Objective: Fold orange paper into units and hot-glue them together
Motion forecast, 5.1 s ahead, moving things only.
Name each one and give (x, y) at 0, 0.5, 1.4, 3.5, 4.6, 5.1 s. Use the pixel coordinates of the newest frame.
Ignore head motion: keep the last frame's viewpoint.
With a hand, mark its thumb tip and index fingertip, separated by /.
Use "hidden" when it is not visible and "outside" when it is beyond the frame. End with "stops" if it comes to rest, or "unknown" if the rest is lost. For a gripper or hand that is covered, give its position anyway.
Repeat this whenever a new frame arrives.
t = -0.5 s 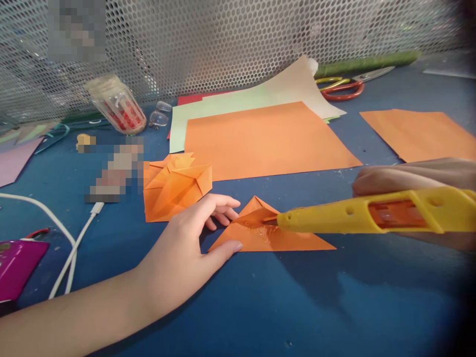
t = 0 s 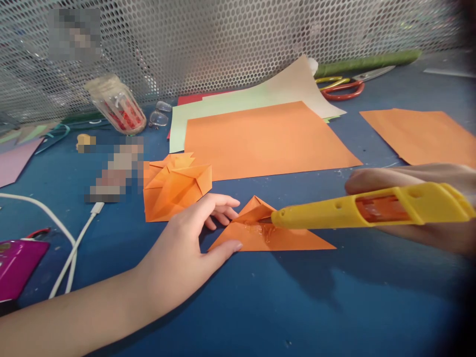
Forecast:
yellow hot glue gun: (379, 207) (387, 203) (398, 196) (393, 247) hidden hidden
left hand: (230, 235)/(237, 211) (230, 235)/(238, 213) (232, 234)/(240, 212) (232, 237)/(238, 209) (226, 234)/(243, 211) (229, 236)/(252, 223)

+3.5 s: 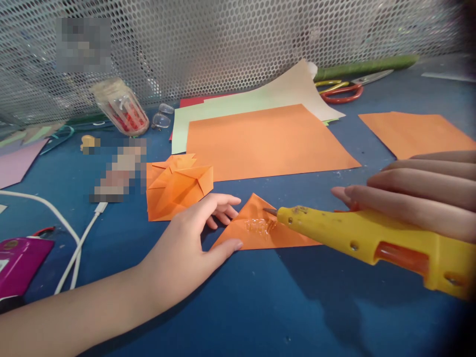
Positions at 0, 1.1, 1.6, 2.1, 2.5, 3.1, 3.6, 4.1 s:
yellow hot glue gun: (390, 246) hidden hidden (462, 120) stops
left hand: (233, 236)/(239, 209) (227, 233)/(244, 211) (230, 235)/(253, 222) (233, 235)/(258, 231) (239, 241)/(264, 242) (243, 243)/(260, 243) (246, 254)/(260, 242) (231, 278)/(269, 246)

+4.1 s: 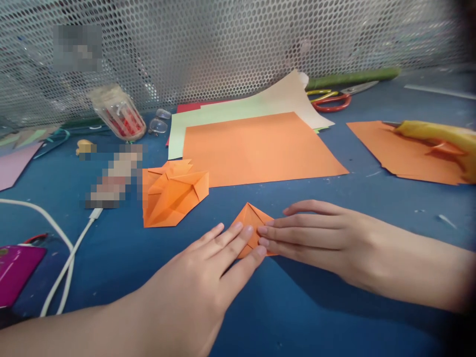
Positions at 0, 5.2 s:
folded orange paper triangle: (254, 228) (172, 205)
large orange paper sheet: (257, 150) (284, 219)
left hand: (225, 284)/(262, 252) (218, 242)/(227, 246)
right hand: (299, 251)/(256, 252) (330, 218)/(368, 235)

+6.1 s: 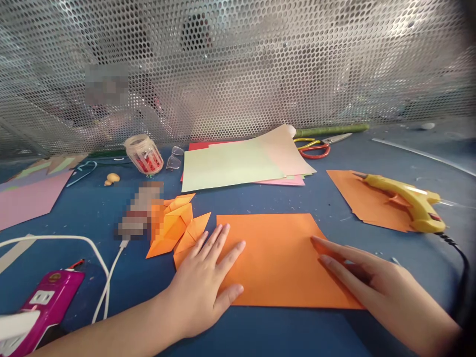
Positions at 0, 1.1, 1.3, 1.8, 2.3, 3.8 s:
left hand: (239, 283)/(245, 242) (245, 293)/(244, 239) (248, 296)/(244, 239) (248, 295)/(243, 240) (255, 298)/(243, 241) (223, 296)/(243, 242)
right hand: (320, 259)/(308, 246) (320, 251)/(307, 245) (320, 251)/(307, 245) (326, 260)/(307, 246) (271, 305)/(252, 304) (277, 296)/(228, 301)

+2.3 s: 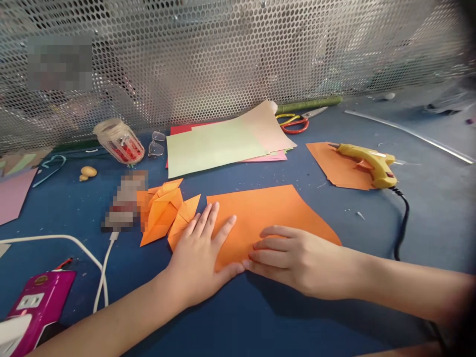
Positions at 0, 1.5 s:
left hand: (247, 264)/(233, 217) (219, 267)/(233, 218)
right hand: (261, 266)/(244, 268) (266, 258)/(224, 270)

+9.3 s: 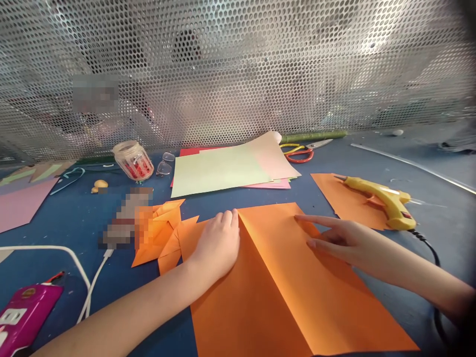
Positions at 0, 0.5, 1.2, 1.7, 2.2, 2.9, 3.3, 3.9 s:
large orange paper sheet: (271, 273) (270, 269) (271, 270) (270, 270) (270, 270) (269, 270) (263, 254) (264, 255)
right hand: (302, 234)/(292, 223) (304, 233)/(293, 223) (308, 237)/(300, 225) (312, 239)/(302, 227) (318, 236)/(306, 225) (319, 233)/(309, 217) (318, 214)/(312, 193) (316, 234)/(306, 212)

